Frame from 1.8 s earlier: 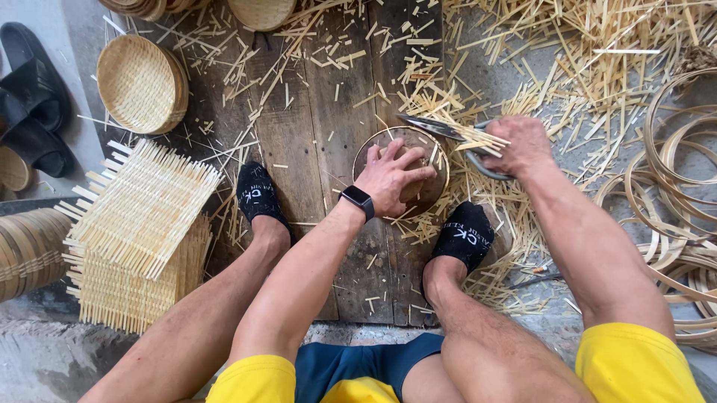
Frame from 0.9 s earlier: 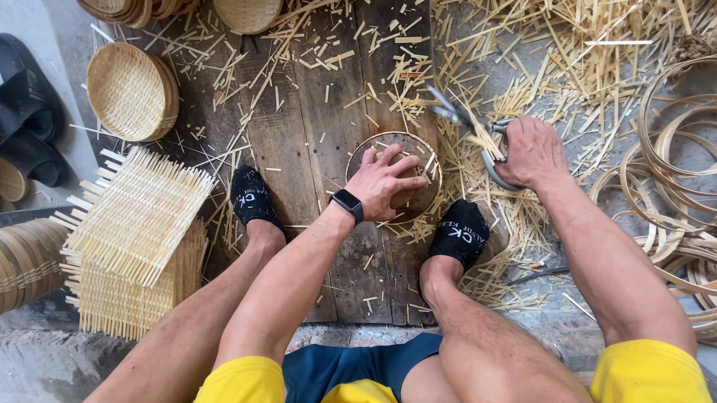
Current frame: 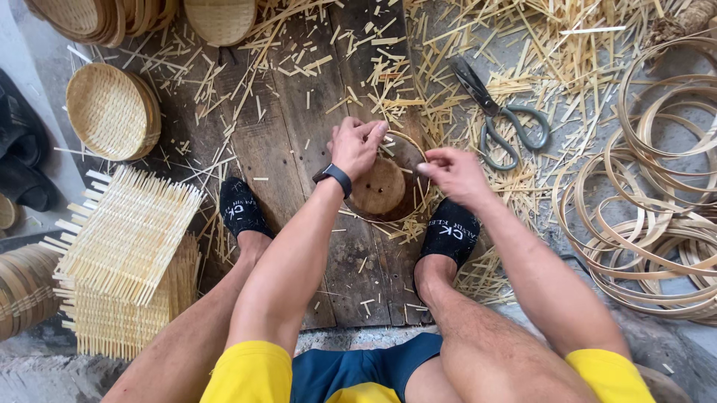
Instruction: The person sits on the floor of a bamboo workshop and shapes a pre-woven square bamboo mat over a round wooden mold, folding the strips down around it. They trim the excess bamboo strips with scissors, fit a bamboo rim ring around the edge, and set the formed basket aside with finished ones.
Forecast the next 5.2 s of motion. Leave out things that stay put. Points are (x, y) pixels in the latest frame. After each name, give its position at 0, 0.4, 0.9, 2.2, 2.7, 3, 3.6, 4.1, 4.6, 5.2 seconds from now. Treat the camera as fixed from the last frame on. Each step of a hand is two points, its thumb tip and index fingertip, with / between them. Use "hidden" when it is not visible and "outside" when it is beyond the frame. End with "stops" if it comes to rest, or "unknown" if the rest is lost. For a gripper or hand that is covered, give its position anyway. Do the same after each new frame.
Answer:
large metal scissors: (493, 111) (493, 111) (493, 111) (493, 111) (493, 111) (493, 111) (493, 111) (493, 111) (498, 100) (504, 130)
round wooden mold: (383, 182) (386, 183) (383, 183) (371, 176) (371, 181) (393, 176) (394, 188) (372, 184) (346, 210) (346, 210)
round woven bamboo basket: (385, 177) (387, 181) (385, 178) (375, 162) (360, 152) (327, 147) (326, 130) (303, 110) (355, 114) (373, 130)
left hand: (386, 126)/(378, 123) (395, 135)/(386, 133) (346, 167)/(337, 161) (338, 161)/(354, 142) (311, 120)/(325, 147) (243, 114)/(272, 118) (355, 173)/(357, 153) (304, 172)/(315, 151) (325, 181)/(346, 160) (348, 197)/(364, 173)
right hand: (426, 167)/(432, 155) (420, 165)/(426, 164) (424, 178)/(428, 180) (378, 192)/(410, 127) (434, 159)/(412, 148) (468, 182)/(439, 165) (445, 198)/(441, 184) (456, 170)/(448, 164) (496, 142)/(532, 115) (502, 169)/(515, 155)

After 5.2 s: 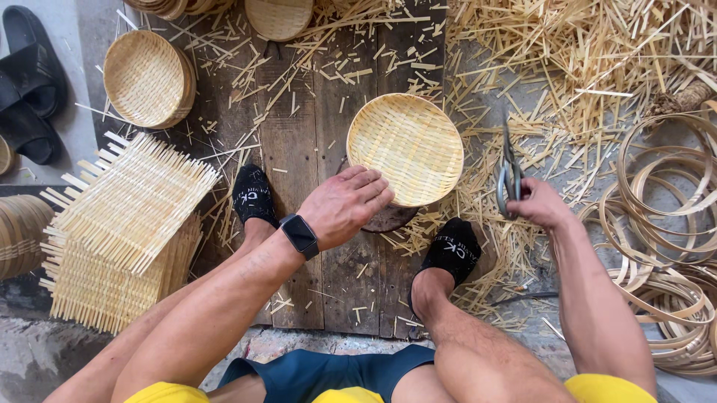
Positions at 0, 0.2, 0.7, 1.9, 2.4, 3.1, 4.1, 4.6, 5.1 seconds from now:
large metal scissors: (510, 174) (499, 182) (481, 176) (515, 163) stops
round wooden mold: (387, 215) (387, 215) (387, 215) (387, 215) (387, 215) (364, 168) (380, 151) hidden hidden
round woven bamboo basket: (404, 150) (400, 158) (393, 163) (139, 62) (143, 67) (141, 79) stops
woven bamboo mat: (137, 203) (137, 203) (137, 203) (137, 203) (137, 203) (130, 183) (26, 144) (362, 168) (375, 164)
left hand: (368, 207)/(386, 188) (369, 213)/(384, 194) (369, 215)/(381, 195) (187, 116)/(181, 93) (188, 115)/(190, 103) (213, 196)/(185, 177) outside (370, 222)/(386, 206) (335, 174)/(329, 168)
right hand: (503, 209)/(516, 198) (499, 203)/(523, 194) (484, 196)/(505, 180) (501, 236)/(511, 233) (498, 228)/(505, 224) (423, 176)/(423, 179) (464, 180)/(457, 182) (434, 196)/(424, 170) (427, 173)/(430, 165)

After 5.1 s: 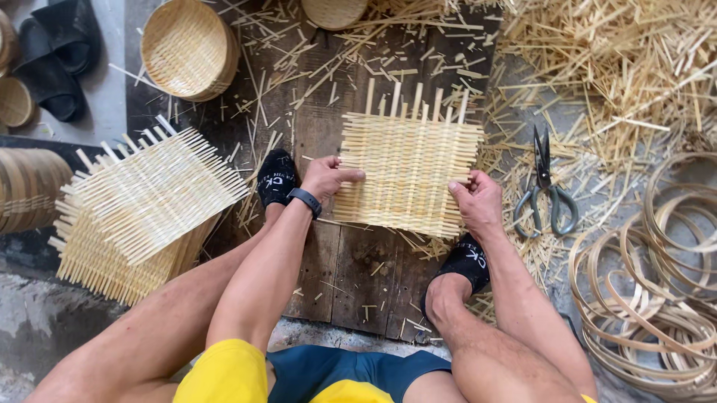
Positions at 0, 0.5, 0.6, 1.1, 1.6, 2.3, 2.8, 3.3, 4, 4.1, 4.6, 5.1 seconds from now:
woven bamboo mat: (408, 168) (402, 184) (402, 185) (406, 179) stops
bamboo rim ring: hidden hidden hidden (632, 240) (626, 246) (620, 200) (513, 332) (467, 244) (437, 167) (440, 175) (412, 160) (408, 172)
left hand: (360, 173)/(353, 166) (345, 186)/(336, 177) (344, 186)/(334, 177) (300, 152)/(258, 127) (409, 184)/(394, 152) (502, 196)/(532, 192) (458, 153)/(467, 251) (432, 133)/(447, 180) (369, 104)/(361, 138) (366, 108)/(362, 145) (359, 139)/(358, 136) (363, 160)/(360, 156)
right hand: (452, 184)/(456, 176) (619, 210)/(643, 208) (647, 224)/(675, 225) (596, 276)/(609, 278) (633, 285)/(637, 284) (668, 296)/(649, 252) (479, 272)/(493, 259) (498, 172)/(510, 158) (551, 142)/(519, 178) (549, 137)/(530, 178) (464, 160)/(472, 156) (456, 173)/(460, 167)

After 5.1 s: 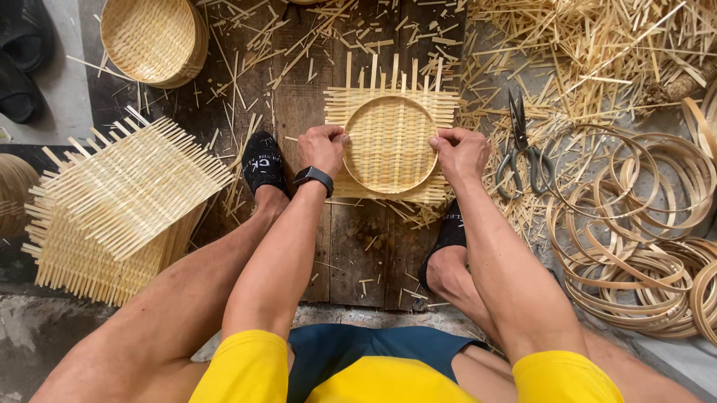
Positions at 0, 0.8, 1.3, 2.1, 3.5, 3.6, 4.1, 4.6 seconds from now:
large metal scissors: (521, 147) (521, 147) (521, 147) (521, 147) (510, 152) (510, 156) (485, 185) (472, 167)
woven bamboo mat: (390, 141) (390, 141) (387, 140) (390, 139) (418, 153) (415, 150) (412, 140) (416, 144)
left hand: (345, 136)/(342, 131) (346, 138)/(343, 135) (352, 135)/(344, 124) (391, 106)/(390, 109) (424, 181)/(412, 126) (421, 178)/(414, 126) (413, 183)/(415, 123) (433, 168)/(410, 124)
right hand: (436, 140)/(439, 134) (436, 139)/(441, 132) (402, 155)/(419, 122) (402, 106)/(401, 92) (496, 186)/(522, 171) (498, 188)/(515, 178) (473, 204)/(495, 196) (476, 174)/(494, 171)

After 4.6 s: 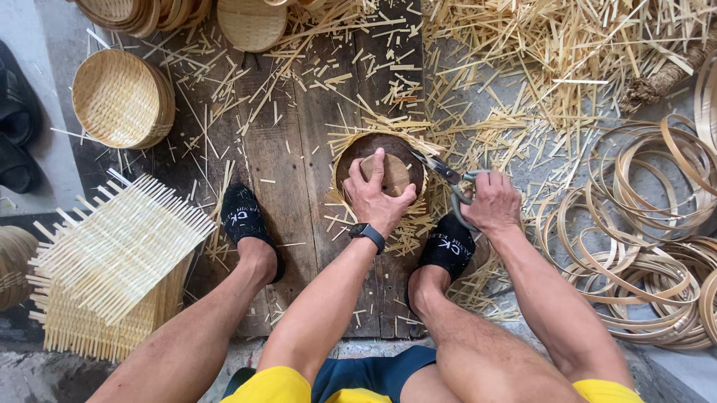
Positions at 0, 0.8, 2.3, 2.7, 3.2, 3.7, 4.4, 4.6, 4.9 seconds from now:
large metal scissors: (455, 180) (452, 159) (434, 151) (430, 154) (429, 154) (424, 155) (452, 150) (494, 136) (497, 132)
round wooden mold: (381, 174) (379, 179) (370, 177) (370, 181) (366, 180) (372, 184) (369, 185) (376, 185) (383, 194)
woven bamboo mat: (381, 175) (379, 179) (370, 177) (370, 181) (366, 180) (372, 184) (369, 185) (376, 185) (385, 192)
left hand: (411, 189)/(381, 148) (387, 214)/(399, 165) (391, 200)/(374, 150) (379, 210)/(392, 163) (394, 197)/(362, 146) (381, 215)/(393, 160) (380, 218)/(395, 166) (401, 204)/(378, 154) (372, 144)/(363, 149)
right hand: (461, 187)/(479, 183) (470, 159)/(484, 156) (448, 164)/(471, 152) (450, 168)/(469, 150) (440, 172)/(466, 151) (445, 167)/(464, 158) (476, 163)/(489, 167) (490, 165)/(519, 150) (426, 189)/(432, 180)

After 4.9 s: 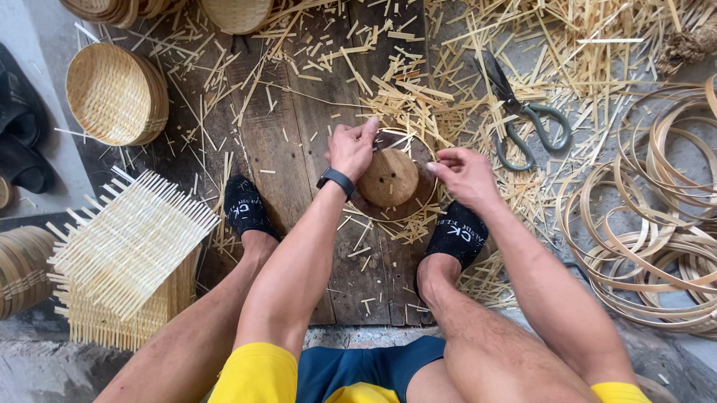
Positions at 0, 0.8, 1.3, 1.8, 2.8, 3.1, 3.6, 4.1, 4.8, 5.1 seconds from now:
round wooden mold: (390, 177) (396, 180) (397, 164) (396, 158) (462, 176) (461, 174) (474, 175) (456, 162) (409, 137) (388, 141)
woven bamboo mat: (392, 175) (396, 181) (397, 167) (390, 160) (344, 141) (339, 140) (87, 73) (99, 71) (92, 80) (92, 80)
woven bamboo mat: (133, 243) (133, 243) (133, 243) (133, 243) (133, 243) (133, 243) (133, 243) (133, 243) (107, 211) (216, 134)
left hand: (376, 123)/(368, 130) (364, 168)/(360, 157) (370, 189)/(370, 187) (368, 183)/(363, 163) (310, 172)/(311, 163) (334, 192)/(345, 169) (145, 112)/(148, 100) (158, 112)/(164, 103) (142, 214)/(145, 210) (229, 170)/(235, 163)
right hand: (436, 169)/(443, 159) (436, 185)/(437, 183) (435, 192)/(433, 188) (430, 179)/(429, 176) (492, 184)/(473, 165) (495, 183)/(472, 169) (501, 182)/(489, 155) (480, 170)/(467, 139) (453, 150)/(440, 144) (445, 147)/(434, 145)

